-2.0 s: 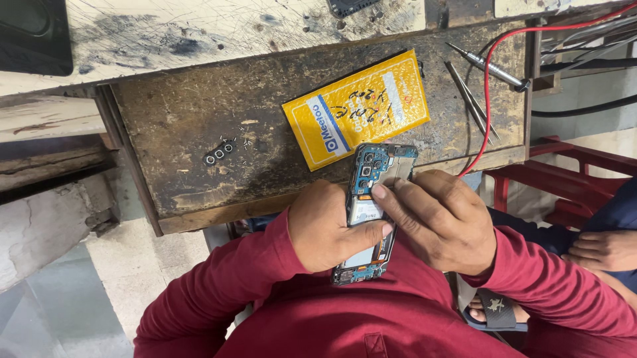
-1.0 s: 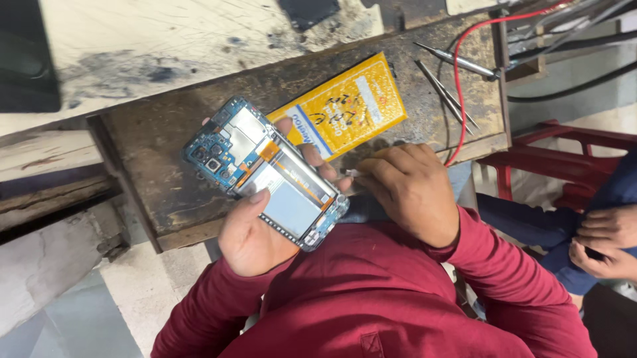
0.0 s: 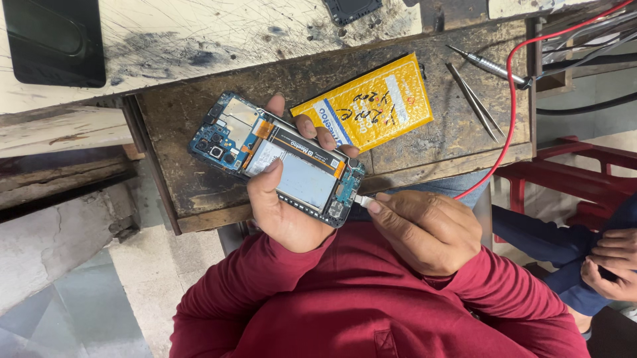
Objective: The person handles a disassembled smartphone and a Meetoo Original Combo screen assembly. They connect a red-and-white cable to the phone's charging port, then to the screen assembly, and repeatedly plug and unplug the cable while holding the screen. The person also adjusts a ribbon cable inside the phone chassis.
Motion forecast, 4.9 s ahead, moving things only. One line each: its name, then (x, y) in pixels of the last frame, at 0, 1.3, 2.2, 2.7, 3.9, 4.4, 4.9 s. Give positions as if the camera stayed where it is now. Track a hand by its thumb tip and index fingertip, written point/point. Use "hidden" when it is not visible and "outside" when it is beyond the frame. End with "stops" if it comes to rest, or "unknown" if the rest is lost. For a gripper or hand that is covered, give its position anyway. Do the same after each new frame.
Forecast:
opened smartphone with Meetoo screen: (277, 160) (277, 162) (365, 130) (372, 110) (368, 134) (373, 132) (376, 133)
red charging cable with white plug: (514, 104) (507, 102) (501, 85) stops
left hand: (270, 165)/(279, 105) (277, 167)/(279, 108) (322, 131)/(334, 113) (335, 128)/(345, 110) (340, 143)/(346, 136) (343, 141)/(348, 138) (346, 143)/(354, 137)
right hand: (375, 212)/(374, 203) (373, 205)/(371, 196) (403, 177)/(405, 163) (402, 171)/(391, 154) (390, 169)/(374, 160) (394, 168)/(377, 160) (398, 170)/(381, 161)

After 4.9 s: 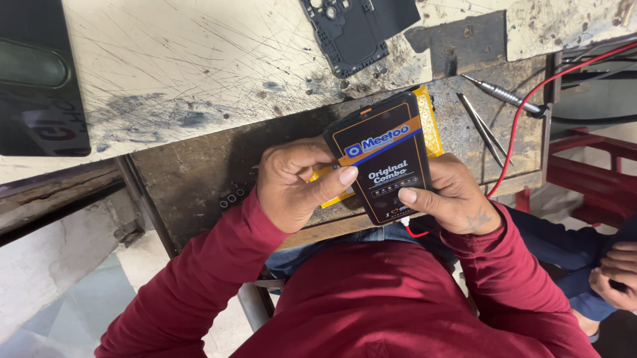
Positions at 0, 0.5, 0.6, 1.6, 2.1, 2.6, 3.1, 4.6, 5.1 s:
opened smartphone with Meetoo screen: (381, 158) (387, 160) (387, 158) (376, 160) (372, 151) (373, 141) (377, 131) (389, 137) (396, 136)
left hand: (350, 175)/(358, 166) (356, 175)/(360, 167) (355, 173)/(359, 165) (349, 170)/(353, 158) (344, 162)/(340, 161) (346, 151)/(345, 144) (350, 142)/(350, 135) (363, 136)/(363, 127) (369, 137)/(369, 127)
right hand: (403, 193)/(386, 183) (408, 193)/(390, 184) (407, 191)/(390, 182) (398, 189)/(378, 181) (395, 181)/(373, 168) (394, 170)/(374, 157) (397, 160)/(377, 145) outside unknown

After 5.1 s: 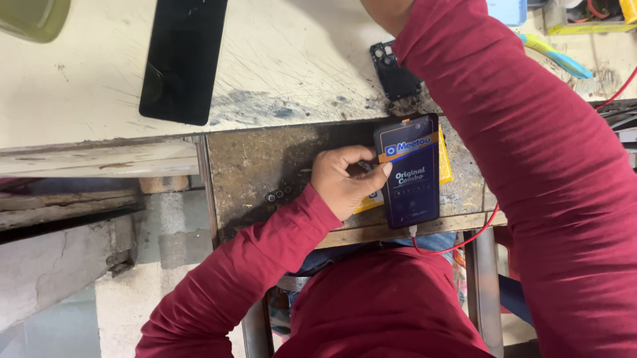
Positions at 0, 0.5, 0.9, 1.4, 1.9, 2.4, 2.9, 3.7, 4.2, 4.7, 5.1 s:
opened smartphone with Meetoo screen: (409, 171) (400, 168) (395, 167) (391, 171) (394, 173) stops
left hand: (387, 170)/(387, 163) (383, 164)/(381, 160) (375, 165)/(370, 161) (370, 169)/(369, 165) (373, 172)/(375, 165) (372, 176)/(375, 167) stops

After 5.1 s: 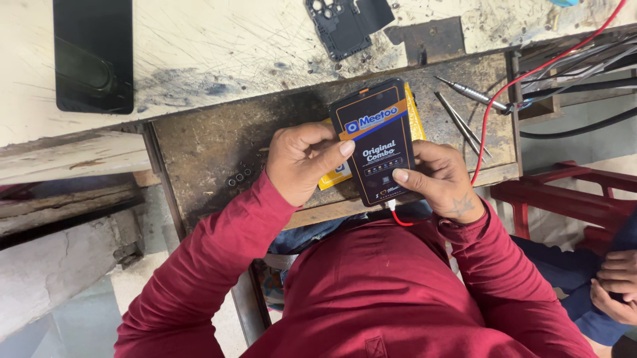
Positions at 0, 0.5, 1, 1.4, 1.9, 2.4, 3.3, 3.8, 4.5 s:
opened smartphone with Meetoo screen: (375, 142) (373, 143) (348, 138) (347, 137) (348, 137) (351, 136) stops
left hand: (350, 148)/(352, 140) (347, 147)/(346, 145) (324, 140)/(326, 135) (323, 140)/(325, 134) (324, 139)/(327, 133) (325, 140)/(329, 131) (332, 137)/(338, 136) (334, 136)/(340, 137) (333, 140)/(335, 142)
right hand: (397, 175)/(391, 163) (395, 175)/(389, 166) (378, 171)/(374, 163) (375, 169)/(369, 162) (374, 169)/(368, 160) (376, 167)/(368, 159) (380, 165)/(369, 154) (381, 166)/(370, 152) (381, 168)/(372, 157)

